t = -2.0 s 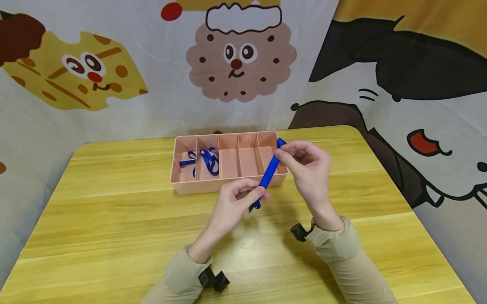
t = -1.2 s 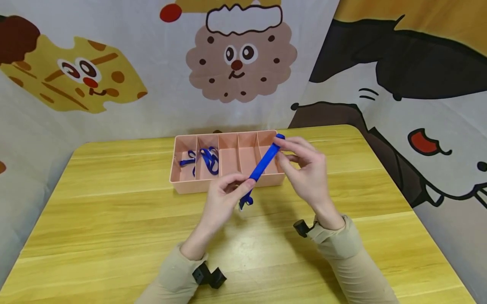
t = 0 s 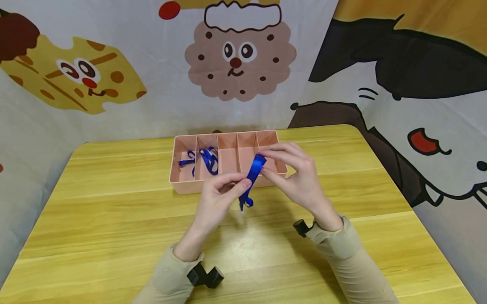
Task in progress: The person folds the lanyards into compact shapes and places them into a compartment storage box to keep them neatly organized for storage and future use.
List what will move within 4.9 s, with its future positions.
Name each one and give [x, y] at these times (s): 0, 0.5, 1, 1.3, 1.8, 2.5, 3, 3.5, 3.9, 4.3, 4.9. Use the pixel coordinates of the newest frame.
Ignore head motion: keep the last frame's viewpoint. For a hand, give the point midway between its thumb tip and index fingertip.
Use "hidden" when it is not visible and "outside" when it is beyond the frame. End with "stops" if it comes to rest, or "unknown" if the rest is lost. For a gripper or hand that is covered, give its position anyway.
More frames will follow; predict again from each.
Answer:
blue lanyard with white clip: [252, 177] [252, 181] [251, 181] [246, 182] [238, 182] [236, 189] [249, 177] [252, 178] [253, 173] stops
left hand: [250, 182] [254, 185] [251, 182] [243, 177] [241, 172] [240, 176] [244, 174] [256, 186] stops
right hand: [261, 160] [261, 170] [263, 163] [253, 171] [245, 179] [237, 191] [252, 177] [256, 174] [256, 174] [257, 172] [259, 170]

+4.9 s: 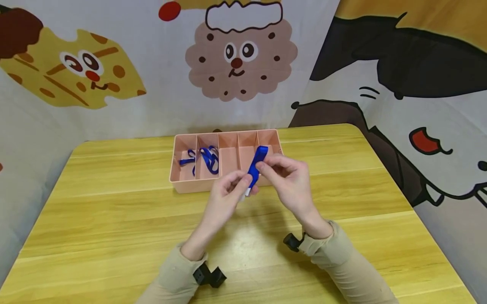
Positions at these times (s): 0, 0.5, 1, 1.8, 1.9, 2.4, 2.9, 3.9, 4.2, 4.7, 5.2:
blue lanyard with white clip: [256, 168] [252, 167] [251, 173] [249, 177] [248, 178] [241, 180] [240, 176] [240, 172] stops
left hand: [255, 180] [252, 177] [251, 179] [248, 179] [248, 178] [243, 175] [240, 170] stops
right hand: [260, 166] [257, 160] [258, 163] [255, 164] [254, 164] [249, 171] [248, 172] [245, 166] stops

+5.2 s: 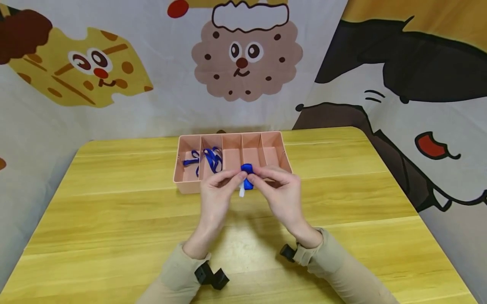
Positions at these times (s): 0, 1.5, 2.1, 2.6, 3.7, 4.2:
blue lanyard with white clip: [247, 177] [255, 172] [251, 161] [245, 148] [229, 141] [230, 145]
left hand: [245, 173] [245, 170] [191, 155] [176, 159] stops
right hand: [252, 175] [259, 166] [253, 153] [244, 140] [226, 134] [229, 139]

